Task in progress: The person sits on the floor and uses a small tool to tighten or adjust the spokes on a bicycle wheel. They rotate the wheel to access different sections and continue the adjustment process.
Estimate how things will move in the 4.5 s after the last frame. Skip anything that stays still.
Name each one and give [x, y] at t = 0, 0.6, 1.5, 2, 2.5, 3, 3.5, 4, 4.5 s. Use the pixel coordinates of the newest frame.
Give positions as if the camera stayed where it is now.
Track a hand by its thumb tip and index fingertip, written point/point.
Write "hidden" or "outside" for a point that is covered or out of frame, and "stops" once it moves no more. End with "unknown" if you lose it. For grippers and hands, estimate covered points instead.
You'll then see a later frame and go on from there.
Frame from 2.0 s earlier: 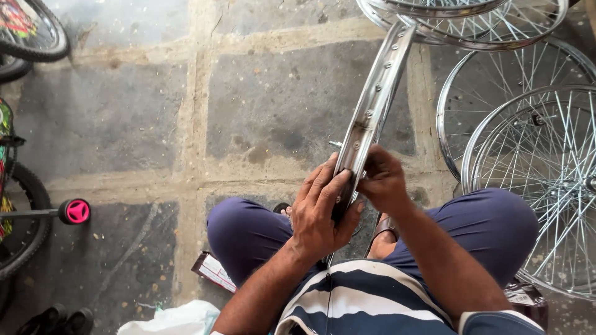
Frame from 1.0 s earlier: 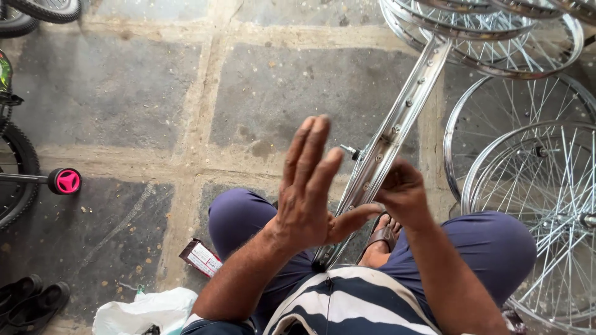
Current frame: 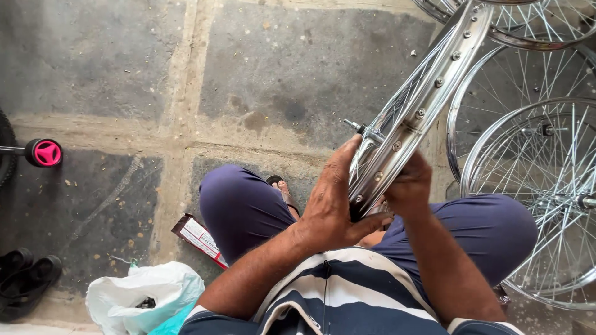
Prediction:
chrome spoked bicycle wheel: [410, 119] [407, 123] [408, 120] [401, 118] [402, 117] [404, 122] [403, 119] [390, 121] [392, 113]
left hand: [386, 222]/[348, 148] [401, 194]/[373, 111] [382, 208]/[351, 158] [375, 210]/[337, 150] [374, 209]/[337, 152] [376, 212]/[338, 147] [376, 214]/[338, 150] [392, 162]/[390, 119] [371, 191]/[364, 160]
right hand: [379, 178]/[384, 151] [393, 174]/[392, 147] [376, 178]/[379, 154] [382, 185]/[382, 165] [379, 177]/[375, 158] [383, 190]/[378, 154] [373, 181]/[372, 158] [383, 175]/[381, 158] [384, 158]/[380, 148]

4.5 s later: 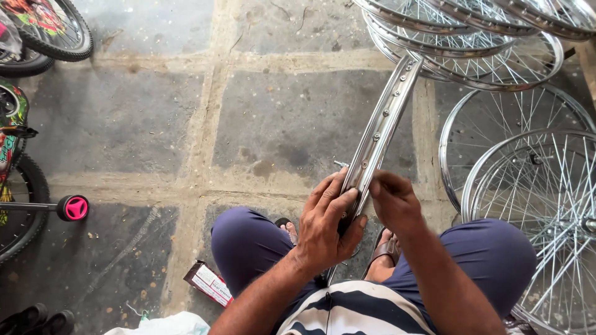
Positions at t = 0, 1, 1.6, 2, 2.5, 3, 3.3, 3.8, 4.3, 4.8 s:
left hand: [361, 217]/[352, 189] [362, 221]/[353, 194] [368, 229]/[325, 175] [373, 235]/[328, 176] [372, 236]/[329, 174] [370, 237]/[328, 173] [372, 212]/[328, 147] [367, 222]/[362, 188] [365, 235]/[326, 185] [366, 243]/[323, 185]
right hand: [374, 189]/[369, 180] [363, 205]/[361, 181] [369, 209]/[370, 186] [370, 206]/[371, 184] [367, 209]/[360, 189] [384, 209]/[378, 183] [379, 207]/[374, 193] [379, 187]/[374, 178] [366, 209]/[369, 186] [364, 208]/[365, 192]

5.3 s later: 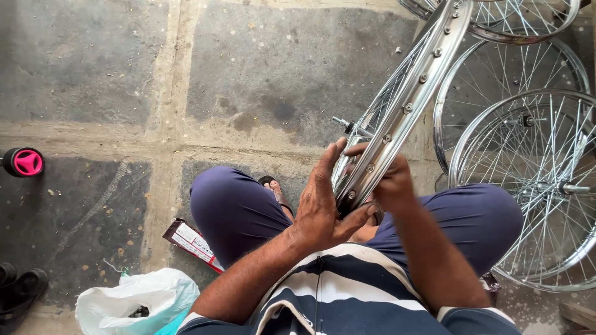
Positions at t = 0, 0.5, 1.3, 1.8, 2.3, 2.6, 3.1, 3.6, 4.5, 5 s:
chrome spoked bicycle wheel: [396, 112] [390, 116] [397, 114] [382, 129] [397, 120] [389, 145] [420, 144] [419, 140] [378, 134] [367, 133]
left hand: [372, 212]/[329, 151] [376, 215]/[335, 148] [378, 121]/[459, 93] [427, 178]/[493, 164] [433, 154]/[504, 125] outside outside [58, 74]/[21, 68] [410, 83]/[419, 52] [399, 54]/[401, 43]
right hand: [366, 168]/[363, 153] [373, 181]/[370, 155] [368, 179]/[369, 157] [370, 181]/[376, 151] [364, 182]/[366, 162] [362, 193]/[363, 176] [379, 195]/[378, 177] [383, 195]/[380, 173] [365, 179]/[368, 156] [364, 190]/[356, 167]

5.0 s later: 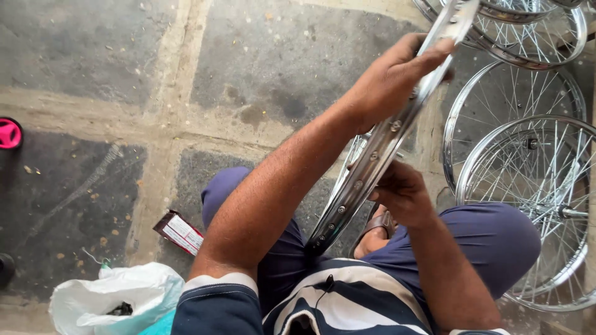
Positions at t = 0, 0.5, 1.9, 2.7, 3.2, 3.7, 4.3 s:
chrome spoked bicycle wheel: [386, 135] [392, 137] [393, 136] [398, 142] [397, 146] [400, 147] [401, 139]
left hand: [439, 56]/[435, 45] [429, 72]/[428, 72] [435, 69]/[425, 87] [449, 73]/[436, 90] [446, 78]/[433, 94] [454, 84]/[437, 103] [448, 81]/[436, 99]
right hand: [375, 194]/[369, 169] [385, 171]/[385, 159] [376, 189]/[382, 164] [386, 192]/[390, 159] [384, 195]/[389, 166] [384, 191]/[387, 171] [374, 193]/[375, 165]

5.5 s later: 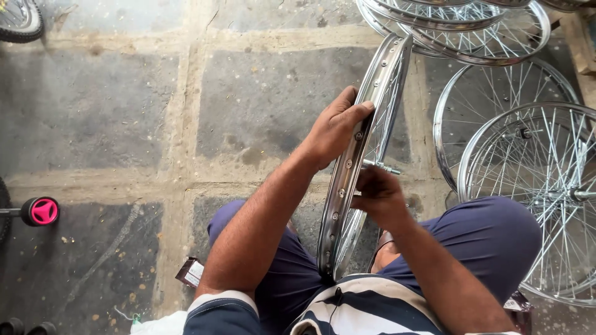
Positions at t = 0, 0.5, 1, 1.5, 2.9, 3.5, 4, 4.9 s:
left hand: [367, 102]/[371, 105] [378, 103]/[375, 111] [381, 101]/[379, 108] [380, 98]/[382, 102] [382, 102]/[385, 106] [369, 93]/[374, 82] [376, 101]/[381, 106] [379, 106]/[382, 110]
right hand: [354, 203]/[353, 183] [363, 208]/[360, 178] [362, 200]/[361, 177] [367, 206]/[363, 180] [363, 201]/[356, 181] [363, 204]/[357, 190] [365, 190]/[360, 181] [356, 204]/[358, 180]

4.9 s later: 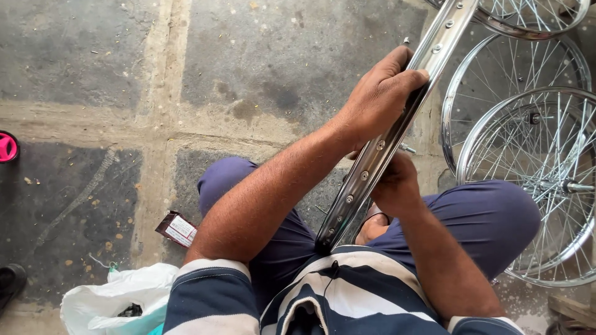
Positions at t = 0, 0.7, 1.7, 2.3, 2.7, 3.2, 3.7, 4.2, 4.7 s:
chrome spoked bicycle wheel: [391, 132] [389, 134] [391, 134] [390, 137] [393, 137] [377, 135] [393, 141] [396, 141] [398, 142]
small metal spoke key: hidden hidden hidden [392, 180] [385, 178] [376, 176] [369, 166] hidden hidden
left hand: [418, 74]/[418, 80] [420, 74]/[420, 80] [421, 75]/[421, 81] [425, 76]/[424, 76] [426, 78]/[428, 75] [407, 60]/[404, 29] [404, 67]/[405, 75] [409, 70]/[407, 75] [408, 77]/[406, 73]
right hand: [369, 182]/[375, 157] [371, 188]/[375, 160] [381, 186]/[380, 163] [377, 180]/[385, 162] [395, 165]/[382, 153] [366, 188]/[362, 176] [367, 174]/[362, 162] [358, 179]/[352, 164] [365, 188]/[360, 163]

